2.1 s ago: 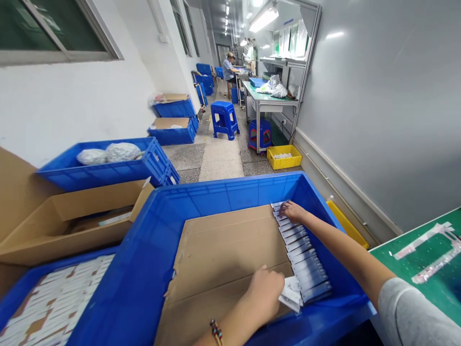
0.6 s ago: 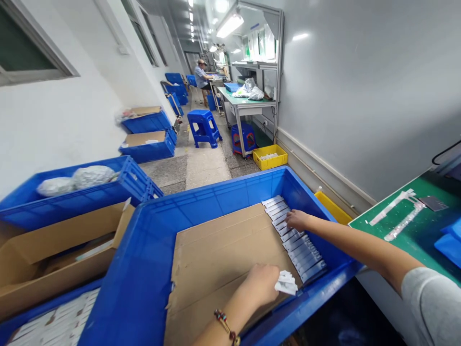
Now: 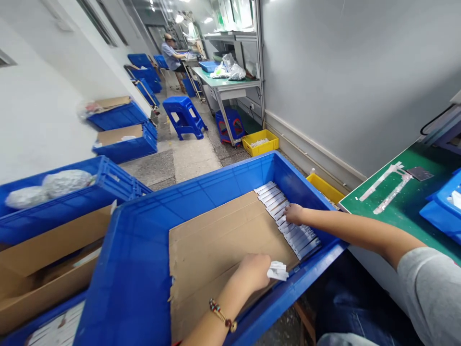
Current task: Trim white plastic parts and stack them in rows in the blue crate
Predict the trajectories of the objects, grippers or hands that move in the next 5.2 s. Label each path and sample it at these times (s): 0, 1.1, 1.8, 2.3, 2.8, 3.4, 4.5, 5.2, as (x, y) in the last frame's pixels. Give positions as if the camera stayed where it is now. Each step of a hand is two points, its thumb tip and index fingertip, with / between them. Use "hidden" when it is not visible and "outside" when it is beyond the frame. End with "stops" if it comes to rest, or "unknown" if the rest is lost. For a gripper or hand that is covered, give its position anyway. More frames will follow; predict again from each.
bundle of white plastic strips: (277, 271) (275, 273) (276, 274) (278, 273) (278, 274) (270, 233) (228, 211) (223, 212)
white plastic strip: hidden hidden hidden hidden hidden hidden (256, 192) (242, 197)
left hand: (264, 273)/(266, 274) (261, 277)/(265, 277) (263, 276)/(266, 278) (267, 278)/(269, 277) (267, 277)/(268, 278) (261, 242)/(260, 240) (235, 213)/(231, 206) (230, 210)/(224, 208)
right hand: (296, 222)/(292, 224) (301, 232)/(296, 234) (304, 240)/(299, 241) (305, 242)/(297, 243) unknown

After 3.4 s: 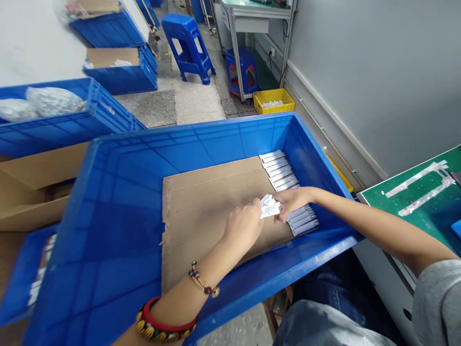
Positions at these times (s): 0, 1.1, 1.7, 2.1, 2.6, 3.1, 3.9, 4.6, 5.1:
bundle of white plastic strips: (269, 207) (225, 174) (219, 173) (223, 175) (206, 165) (219, 169) (225, 172) (222, 174) (221, 169)
white plastic strip: hidden (258, 158) (241, 159) (238, 158) (229, 157) stops
white plastic strip: hidden hidden hidden hidden (244, 156) (245, 171) (249, 166) (243, 163) (240, 163)
left hand: (257, 214)/(257, 211) (234, 177)/(230, 169) (228, 173)/(221, 168) (231, 176)/(226, 172) (213, 167)/(212, 165) (224, 170)/(213, 166) (229, 172)/(224, 169) (228, 169)/(231, 171) (222, 171)/(221, 167)
right hand: (279, 226)/(269, 219) (267, 154)/(271, 158) (252, 160)/(250, 161) (240, 154)/(237, 157) (257, 151)/(255, 153) (254, 166)/(253, 166) (256, 162)/(254, 161) (249, 162)/(247, 163) (241, 165)/(233, 160)

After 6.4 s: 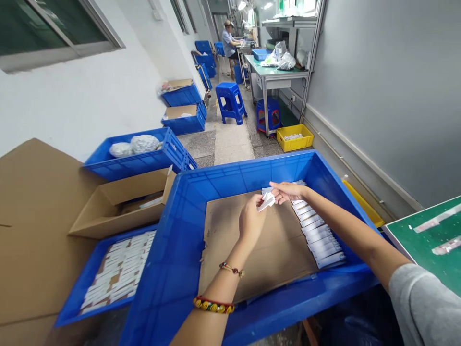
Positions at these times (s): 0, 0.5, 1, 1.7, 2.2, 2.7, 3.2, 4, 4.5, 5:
bundle of white plastic strips: (266, 200) (264, 198) (262, 202) (273, 210) (270, 208) hidden hidden hidden hidden hidden
left hand: (264, 206)/(268, 200) (261, 204)/(266, 191) (260, 205)/(262, 191) (263, 214)/(269, 206) (265, 216)/(262, 208) (262, 213)/(266, 212) (264, 211)/(263, 200) (267, 210)/(267, 201) stops
right hand: (268, 186)/(269, 199) (280, 194)/(278, 195) (280, 202)/(279, 196) (271, 201)/(271, 203) (283, 201)/(284, 200) (273, 200)/(272, 208) (288, 206)/(285, 207) (292, 193)/(283, 189) stops

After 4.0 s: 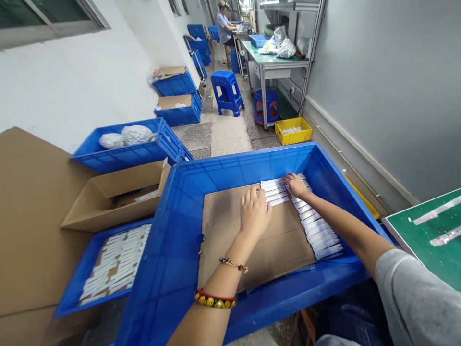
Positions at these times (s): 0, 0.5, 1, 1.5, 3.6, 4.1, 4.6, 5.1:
right hand: (291, 186)/(282, 182) (290, 188)/(280, 182) (291, 188)/(280, 183) (287, 195)/(284, 193) unknown

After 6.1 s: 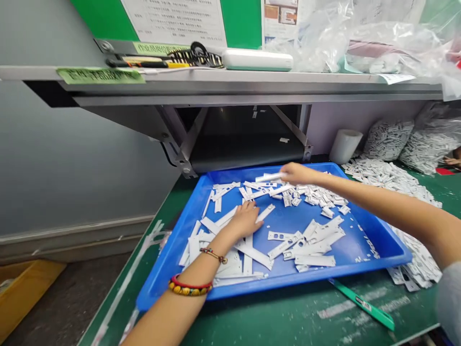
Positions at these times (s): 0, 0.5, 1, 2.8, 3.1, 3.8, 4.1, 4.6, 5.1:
long white plastic part: (270, 177) (295, 224) (302, 231) (289, 219) (296, 229) (293, 235) (293, 234) (298, 247) (308, 259)
long white plastic part: hidden hidden hidden (315, 226) (283, 234) stops
long white plastic part: hidden (282, 188) (282, 188) (282, 188) (282, 188) (282, 188) (278, 204) (282, 212) (249, 225)
left hand: (262, 221)/(260, 213) (285, 234)/(288, 226) (289, 237)/(288, 235) (296, 218)/(296, 237) (298, 227)/(304, 241) (302, 237)/(301, 242) (298, 235)/(296, 246) (303, 261)/(291, 261) (313, 277)/(295, 277)
right hand: (281, 179)/(280, 182) (314, 225)/(303, 216) (311, 228)/(308, 227) (303, 219)/(298, 228) (299, 215)/(293, 206) (288, 195)/(286, 197) (281, 208)/(279, 207) (281, 208)/(273, 209) (268, 191)/(268, 193)

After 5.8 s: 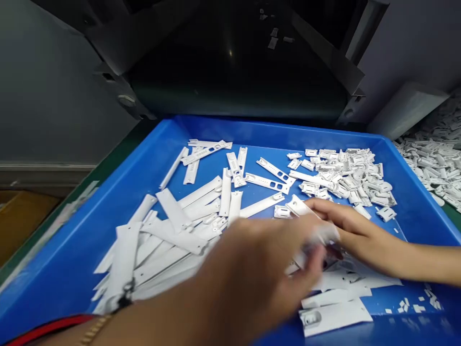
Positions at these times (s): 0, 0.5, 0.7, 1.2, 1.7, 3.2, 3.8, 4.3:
long white plastic part: (321, 236) (290, 202) (304, 215) hidden hidden hidden hidden hidden
bunch of slotted white plastic parts: (304, 213) (307, 228) (309, 241) (316, 223) (333, 213) (332, 234) (316, 234) (317, 222)
white plastic part with square holes: (236, 169) (236, 169) (236, 169) (236, 169) (248, 171) hidden hidden hidden
white plastic part with square holes: (204, 153) (204, 153) (204, 153) (204, 153) (204, 153) (207, 154) (304, 226) hidden
left hand: (313, 248)/(309, 255) (302, 230)/(292, 217) (296, 240)/(297, 226) (323, 210)/(309, 186) (253, 175)/(255, 162) (199, 159)/(204, 161) (306, 227)/(312, 217) (300, 220)/(308, 223)
right hand: (308, 223)/(307, 234) (298, 249)/(287, 232) (299, 266)/(298, 249) (309, 198)/(320, 221) (313, 188)/(331, 218) (307, 203)/(310, 226) (295, 254)/(296, 248) (295, 255)/(308, 247)

